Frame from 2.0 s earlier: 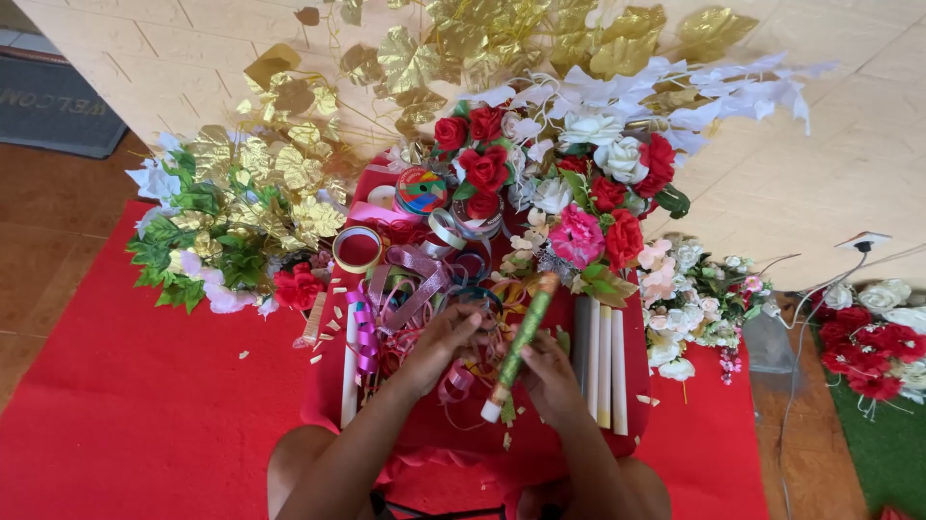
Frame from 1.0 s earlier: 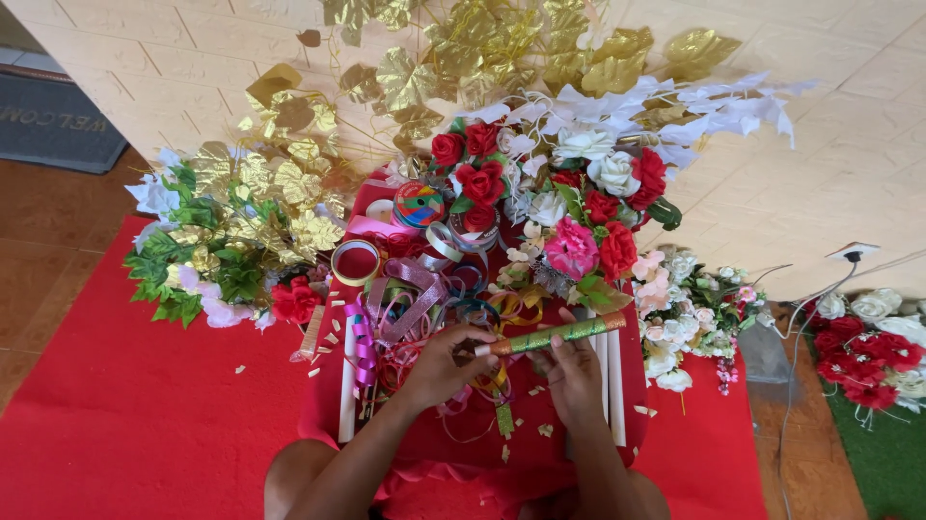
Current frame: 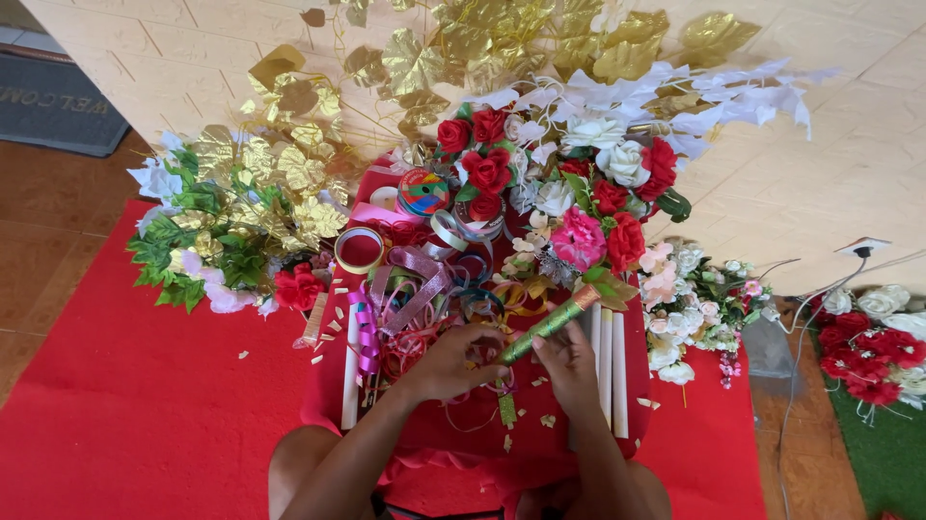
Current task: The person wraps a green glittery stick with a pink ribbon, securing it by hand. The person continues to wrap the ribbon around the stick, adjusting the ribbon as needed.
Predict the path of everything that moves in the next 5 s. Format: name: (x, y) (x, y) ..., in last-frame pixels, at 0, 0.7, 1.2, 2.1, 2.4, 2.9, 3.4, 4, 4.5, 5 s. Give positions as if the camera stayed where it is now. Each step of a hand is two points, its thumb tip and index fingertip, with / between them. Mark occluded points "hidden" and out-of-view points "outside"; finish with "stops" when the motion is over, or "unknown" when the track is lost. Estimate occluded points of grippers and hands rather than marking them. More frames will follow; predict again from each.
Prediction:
green glittery stick: (544, 329) (455, 285) (503, 322) (491, 318) (464, 299) (481, 312) (490, 324) (450, 290) (416, 284) (478, 311)
thin pink ribbon: hidden (495, 362) (521, 346) (510, 365) (545, 336) (503, 356) (531, 354) (501, 347) (497, 348) (511, 358)
left hand: (505, 369)/(508, 339) (460, 306)/(466, 304) (504, 378)/(513, 348) (505, 363)/(490, 361) (479, 348)/(467, 345) (497, 362)/(492, 355) (501, 368)/(487, 367) (477, 336)/(459, 334) (459, 325)/(437, 324) (499, 362)/(476, 354)
right hand: (536, 340)/(547, 307) (509, 376)/(510, 363) (555, 361)/(544, 344) (503, 367)/(495, 365) (608, 328)/(590, 315) (508, 377)/(510, 328) (577, 342)/(563, 347) (564, 373)/(577, 341) (547, 369)/(546, 339) (534, 356)/(523, 363)

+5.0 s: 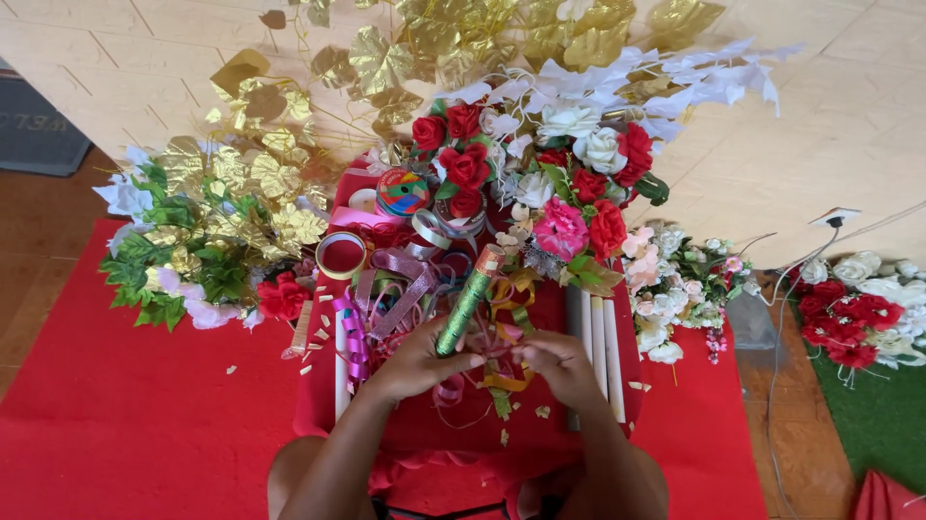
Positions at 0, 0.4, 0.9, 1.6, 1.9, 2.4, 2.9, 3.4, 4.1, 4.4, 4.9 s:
green glittery stick: (464, 308) (444, 291) (469, 301) (479, 300) (480, 308) (476, 301) (484, 310) (483, 309) (474, 310) (486, 319) (503, 331)
thin pink ribbon: (501, 352) (558, 325) (503, 346) (510, 339) (494, 352) (504, 344) (494, 354) (497, 353) (500, 354) (497, 353) (495, 362)
left hand: (489, 357)/(466, 351) (458, 337)/(442, 338) (485, 351)/(472, 348) (489, 349)/(480, 347) (493, 351)/(491, 353) (488, 347)/(478, 347) (494, 355)/(493, 351) (495, 354)/(498, 346) (480, 321)/(494, 328) (514, 326)/(490, 315) (496, 340)/(496, 333)
right hand: (524, 349)/(514, 357) (664, 312)/(652, 311) (525, 350)/(529, 307) (533, 337)/(524, 337) (500, 360)/(495, 346) (519, 345)/(515, 340) (495, 363)/(491, 348) (500, 360)/(497, 348) (511, 359)/(507, 358) (502, 358)/(501, 357) (494, 364)/(497, 360)

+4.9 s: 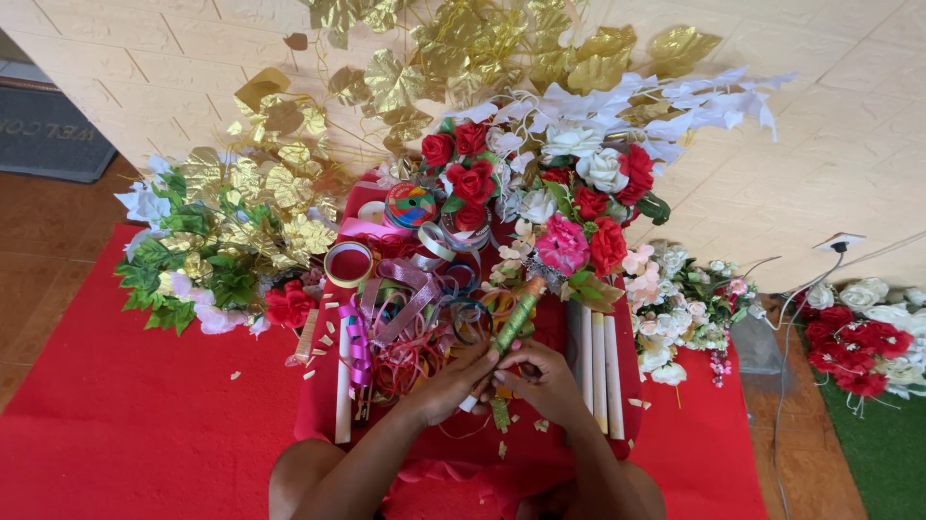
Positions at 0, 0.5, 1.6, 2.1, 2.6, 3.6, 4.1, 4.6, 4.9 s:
green glittery stick: (503, 342) (506, 344) (498, 343) (460, 307) (470, 321) (480, 318) (459, 360) (457, 368) (465, 355)
thin pink ribbon: (495, 373) (497, 376) (505, 360) (510, 347) (500, 353) (513, 350) (507, 368) (502, 361) (517, 332)
left hand: (497, 351)/(497, 346) (485, 363)/(486, 348) (504, 382)/(493, 341) (478, 328)/(481, 312) (486, 341)/(495, 320) (491, 375)/(499, 371) (469, 362)/(481, 346) (476, 370)/(481, 355) (484, 367)/(476, 342)
right hand: (494, 375)/(497, 370) (497, 375)/(499, 371) (512, 351)/(521, 366) (547, 334)/(539, 325) (510, 352)/(504, 330) (530, 351)/(516, 347) (510, 375)/(497, 365) (516, 363)/(500, 359) (550, 333)/(537, 317)

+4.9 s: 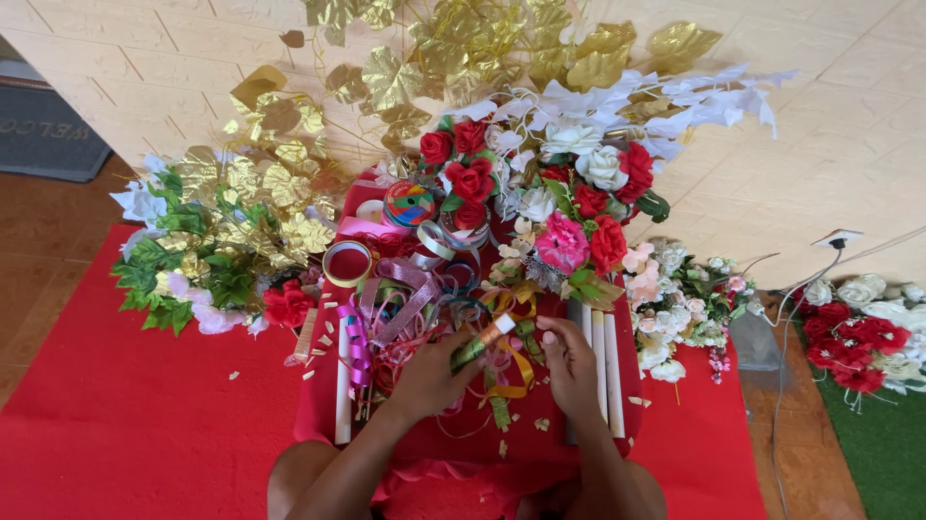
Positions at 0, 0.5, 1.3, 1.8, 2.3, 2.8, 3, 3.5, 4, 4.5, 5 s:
green glittery stick: (466, 355) (477, 369) (473, 366) (475, 365) (483, 374) (478, 369) (482, 370) (486, 377) (491, 370) (494, 368) (493, 361)
thin pink ribbon: (518, 332) (499, 334) (519, 323) (512, 330) (519, 351) (510, 349) (513, 352) (514, 355) (514, 353) (523, 350) (529, 339)
left hand: (485, 368)/(476, 342) (507, 368)/(499, 331) (500, 368)/(491, 341) (476, 345)/(468, 328) (505, 373)/(498, 341) (475, 346)/(488, 333) (490, 351)/(494, 337) (493, 351)/(504, 346) (507, 375)/(507, 356) (506, 378)/(505, 357) (500, 369)/(499, 346)
right hand: (551, 334)/(538, 317) (496, 382)/(517, 320) (559, 334)/(553, 315) (549, 343)/(551, 335) (531, 362)/(533, 359) (523, 364)/(527, 360) (522, 366)/(526, 362) (520, 364)/(523, 358) (521, 361)/(524, 357) (537, 344)/(540, 342) (548, 341)/(542, 330)

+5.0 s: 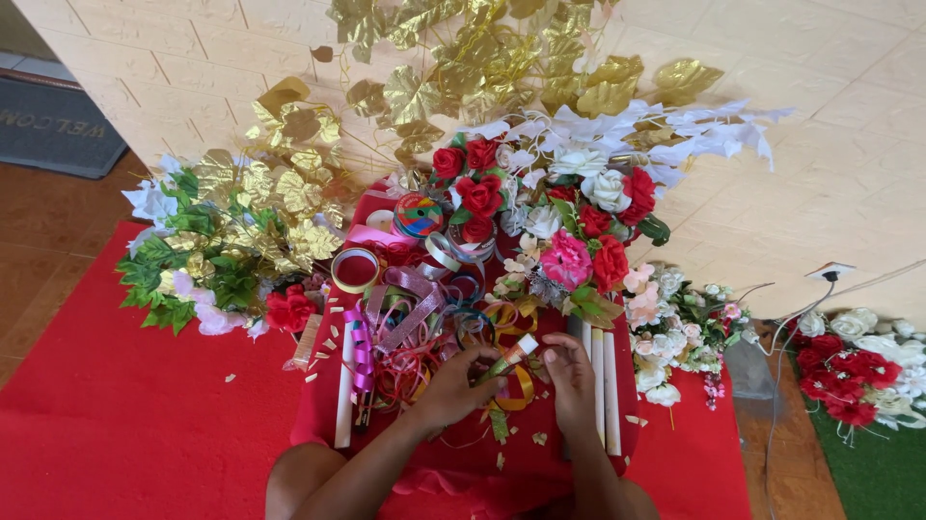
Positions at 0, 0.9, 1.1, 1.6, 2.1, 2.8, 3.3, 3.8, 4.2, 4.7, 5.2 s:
green glittery stick: (495, 371) (470, 369) (463, 344) (492, 375) (481, 379) (488, 390) (492, 382) (493, 378) (491, 379) (488, 378) (476, 395)
thin pink ribbon: (531, 351) (512, 340) (507, 348) (503, 376) (507, 361) (510, 365) (508, 367) (516, 365) (512, 366) stops
left hand: (502, 379)/(501, 357) (475, 340)/(480, 332) (470, 341)/(463, 319) (493, 360)/(502, 350) (490, 352)/(493, 343) (499, 363)/(511, 367) (503, 370)/(509, 369) (502, 371)/(506, 367) (499, 370)/(502, 361) (497, 367)/(497, 356) (487, 356)/(495, 370)
right hand: (549, 353)/(544, 343) (550, 354)/(540, 353) (546, 359)/(541, 353) (502, 396)/(493, 391) (515, 372)/(512, 362) (515, 373)/(507, 365) (509, 381)/(506, 367) (527, 371)/(525, 363) (517, 373)/(517, 365) (518, 372)/(534, 334) (520, 376)/(521, 345)

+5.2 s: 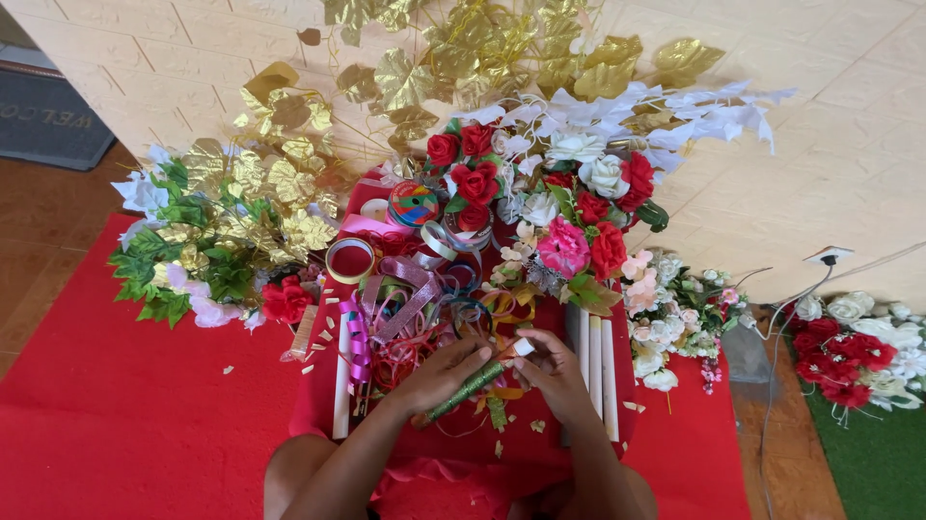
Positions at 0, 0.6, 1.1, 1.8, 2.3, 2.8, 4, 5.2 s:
green glittery stick: (473, 383) (472, 394) (477, 386) (483, 371) (481, 364) (471, 345) (476, 375) (475, 379)
thin pink ribbon: (505, 355) (503, 366) (507, 360) (507, 356) (516, 352) (487, 329) (512, 351) (511, 350)
left hand: (484, 344)/(492, 358) (504, 364)/(504, 367) (502, 364)/(504, 365) (497, 375)/(495, 363) (493, 372)/(491, 353) (486, 346)/(481, 338) (498, 363)/(503, 341) (488, 368)/(499, 360)
right hand: (517, 364)/(518, 333) (511, 369)/(509, 343) (517, 365)/(516, 340) (513, 364)/(513, 339) (532, 360)/(528, 355) (523, 417)/(521, 421) (523, 359)/(518, 350) (520, 354)/(521, 348)

